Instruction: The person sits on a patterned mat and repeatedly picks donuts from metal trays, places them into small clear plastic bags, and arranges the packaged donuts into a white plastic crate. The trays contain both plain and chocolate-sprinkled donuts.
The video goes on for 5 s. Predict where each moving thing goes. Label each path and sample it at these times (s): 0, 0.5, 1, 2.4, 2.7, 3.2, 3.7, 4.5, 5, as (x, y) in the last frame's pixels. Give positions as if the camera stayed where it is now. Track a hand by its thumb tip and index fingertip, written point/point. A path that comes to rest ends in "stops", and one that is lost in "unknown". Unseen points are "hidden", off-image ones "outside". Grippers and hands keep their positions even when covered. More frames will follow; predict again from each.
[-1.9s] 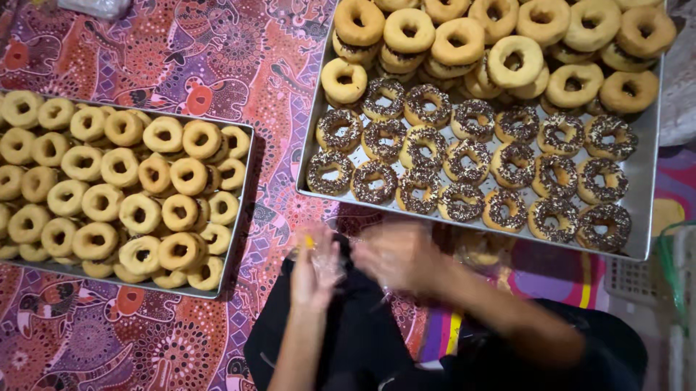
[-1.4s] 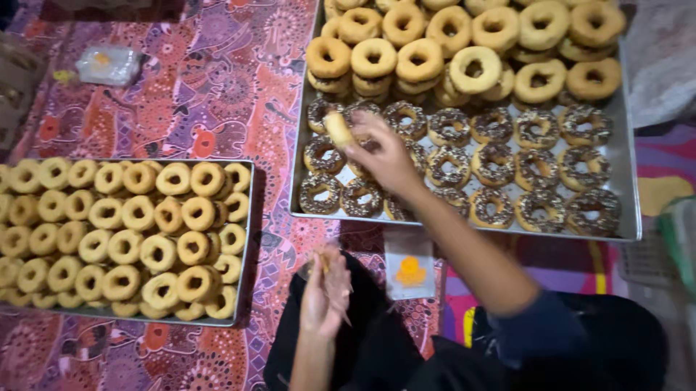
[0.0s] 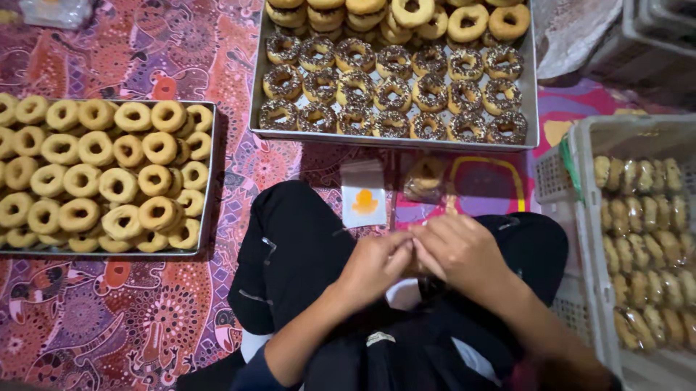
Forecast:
chocolate-sprinkled donut: (414, 258) (410, 286) (369, 244) (570, 223) (602, 159) (619, 137) (600, 155) stops
clear plastic bag with yellow logo: (414, 256) (410, 288) (370, 242) (562, 225) (598, 160) (616, 138) (598, 153) stops
bagged donut: (425, 177) (425, 177) (425, 177) (425, 177) (416, 176) (449, 179) (664, 195) (597, 183) (597, 183)
clear plastic bag with yellow logo: hidden hidden hidden hidden hidden hidden hidden (365, 206) (355, 185)
left hand: (409, 246)/(414, 243) (400, 268)/(407, 269) (340, 213)/(349, 210) (427, 185)/(423, 184) (419, 178)/(406, 169) (450, 179)/(440, 172) (452, 205)/(475, 214) (354, 221)/(343, 183) (340, 183)/(314, 166)
right hand: (423, 250)/(421, 234) (436, 264)/(424, 231) (384, 214)/(374, 214) (596, 233)/(623, 193) (636, 145)/(629, 142) (611, 151)/(648, 124) (652, 208)/(656, 191) (361, 184)/(362, 178) (356, 192)/(353, 180)

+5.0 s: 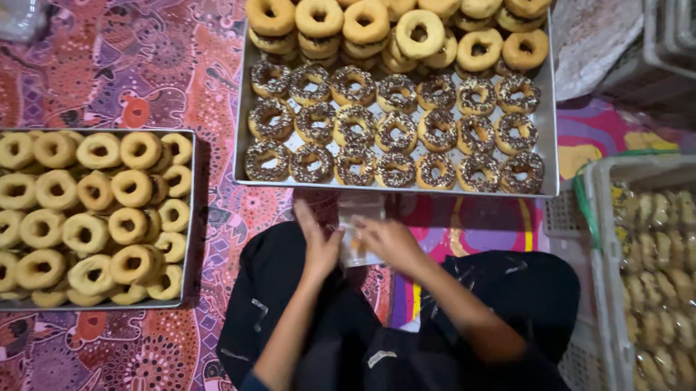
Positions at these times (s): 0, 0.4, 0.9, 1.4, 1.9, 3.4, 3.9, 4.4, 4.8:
chocolate-sprinkled donut: (437, 130) (437, 139) (425, 248) (405, 251) (415, 290) (291, 293) (416, 219) stops
clear plastic bag with yellow logo: (359, 234) (341, 248) (360, 245) (399, 282) (408, 324) (285, 296) (415, 220) stops
clear plastic bag with yellow logo: hidden hidden hidden hidden hidden hidden (361, 234) (358, 247) (316, 236)
left hand: (343, 231)/(314, 211) (312, 228)/(333, 217) (332, 209)/(360, 190) (401, 244)/(394, 220) (405, 268)/(377, 237) (282, 308)/(279, 304) (353, 249)/(338, 219) (350, 240)/(334, 206) (298, 221)/(316, 211)
right hand: (361, 243)/(357, 228) (420, 168)/(452, 121) (425, 265)/(473, 196) (409, 289)/(460, 241) (435, 275)/(429, 261) (322, 280)/(323, 285) (424, 221)/(433, 221) (344, 219)/(349, 220) (359, 226)/(362, 207)

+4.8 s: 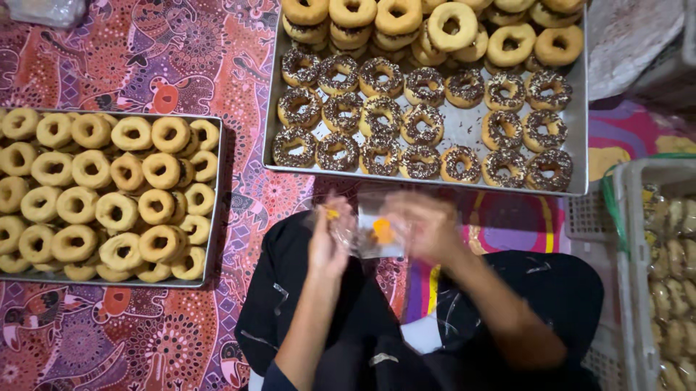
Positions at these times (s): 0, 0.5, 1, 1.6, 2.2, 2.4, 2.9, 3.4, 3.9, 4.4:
chocolate-sprinkled donut: (422, 125) (440, 127) (414, 255) (446, 314) outside (428, 378) (351, 288) (292, 266) (413, 227) (444, 212)
clear plastic bag with yellow logo: (339, 223) (343, 212) (401, 246) (450, 309) outside (429, 382) (352, 287) (292, 267) (413, 227) (444, 212)
left hand: (321, 207)/(339, 198) (320, 198)/(338, 183) (401, 228)/(397, 209) (432, 272)/(436, 258) (416, 375)/(430, 378) (426, 377)/(445, 370) (320, 276)/(328, 270) (274, 293)/(276, 290) (359, 276)/(355, 254) (363, 227)/(356, 196)
right hand: (387, 215)/(390, 195) (421, 157)/(486, 92) (426, 277)/(478, 218) (476, 278)/(473, 263) (496, 330)/(501, 271) (421, 383)/(403, 340) (368, 262)/(357, 260) (326, 265)/(323, 265) (421, 234)/(427, 226) (365, 202)/(368, 200)

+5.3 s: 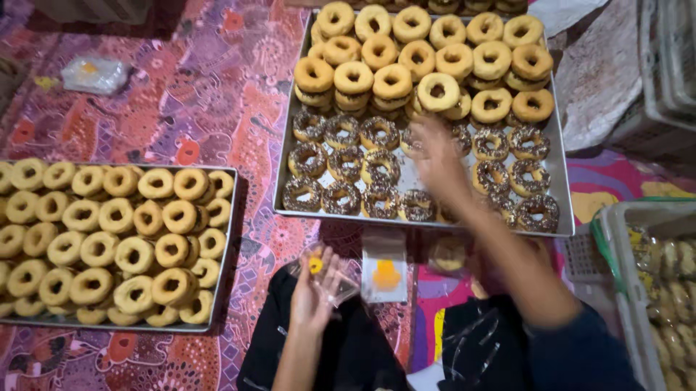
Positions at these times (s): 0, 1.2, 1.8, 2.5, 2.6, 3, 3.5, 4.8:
pale chocolate-sprinkled donut: (438, 91) (437, 310) (422, 318) (448, 381) (446, 389) outside outside (468, 274)
clear plastic bag with yellow logo: (325, 276) (436, 308) (424, 326) (453, 390) outside outside outside (468, 276)
clear plastic bag with yellow logo: (384, 267) (384, 267) (384, 267) (384, 267) (384, 267) (384, 267) (384, 267) (395, 306)
left hand: (304, 263)/(322, 254) (443, 290)/(445, 267) (406, 288)/(420, 286) (436, 364)/(444, 345) (438, 370)/(445, 352) outside (354, 347)/(364, 350) (384, 299)/(375, 256)
right hand: (418, 156)/(414, 128) (469, 333)/(465, 296) (450, 330)/(445, 316) (443, 368)/(441, 344) (442, 363)/(451, 350) outside/(434, 348) (394, 355)/(382, 353) (383, 275)/(379, 265)

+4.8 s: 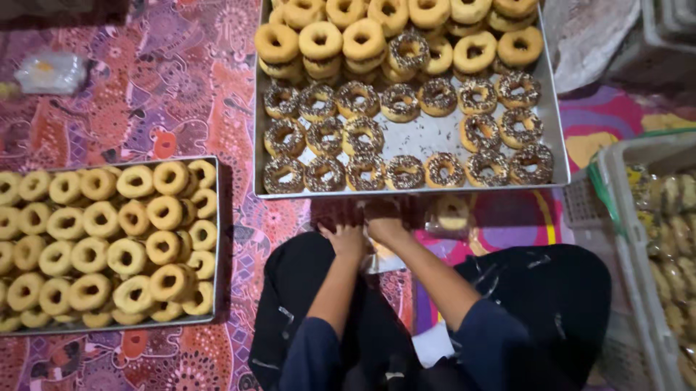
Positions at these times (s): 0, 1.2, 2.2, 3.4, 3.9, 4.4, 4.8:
chocolate-sprinkled donut: (405, 173) (399, 165) (435, 304) outside (389, 351) (312, 288) (366, 263)
clear plastic bag with yellow logo: (383, 250) (319, 244) (415, 259) outside (391, 327) (314, 285) (365, 262)
left hand: (372, 243)/(358, 203) (296, 231)/(313, 219) (429, 262)/(426, 238) outside (364, 303)/(369, 297) (294, 306)/(294, 307) (344, 269)/(345, 262)
right hand: (370, 221)/(365, 211) (421, 180)/(398, 124) (441, 303)/(494, 254) (464, 344)/(462, 273) (414, 297)/(391, 288) (346, 280)/(342, 279) (379, 264)/(381, 252)

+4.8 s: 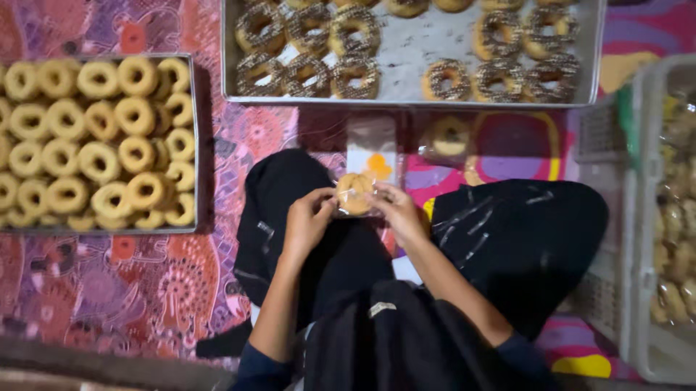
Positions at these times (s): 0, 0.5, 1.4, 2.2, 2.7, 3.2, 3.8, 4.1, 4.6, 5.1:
chocolate-sprinkled donut: hidden hidden (465, 137) (640, 309) (666, 269) (652, 261) stops
clear plastic bag with yellow logo: hidden hidden (465, 137) (640, 309) (666, 269) (652, 261) stops
chocolate-sprinkled donut: (356, 193) (441, 148) (644, 208) (656, 213) stops
clear plastic bag with yellow logo: (356, 193) (441, 148) (644, 208) (656, 213) stops
chocolate-sprinkled donut: (447, 80) (447, 80) (447, 80) (447, 80) (447, 80) (447, 80) (447, 80) (447, 80) (447, 80) (405, 172)
clear plastic bag with yellow logo: (373, 154) (373, 154) (373, 154) (373, 154) (373, 154) (373, 154) (367, 166) (344, 178) (298, 187) (359, 155)
left hand: (333, 199)/(335, 193) (443, 145)/(423, 124) (445, 146)/(415, 146) (504, 248)/(519, 280) (397, 220)/(404, 221) (359, 175)/(341, 145) (351, 155)/(322, 124) (310, 160)/(333, 150) (275, 163)/(299, 148) (325, 135)/(354, 122)
right hand: (371, 197)/(373, 186) (466, 157)/(472, 146) (656, 217)/(653, 213) (580, 321)/(593, 283) (650, 266)/(646, 251) (425, 166)/(419, 154) (355, 156)/(361, 163) (368, 212)/(365, 197) (434, 89)/(444, 39) (400, 200)/(456, 127)

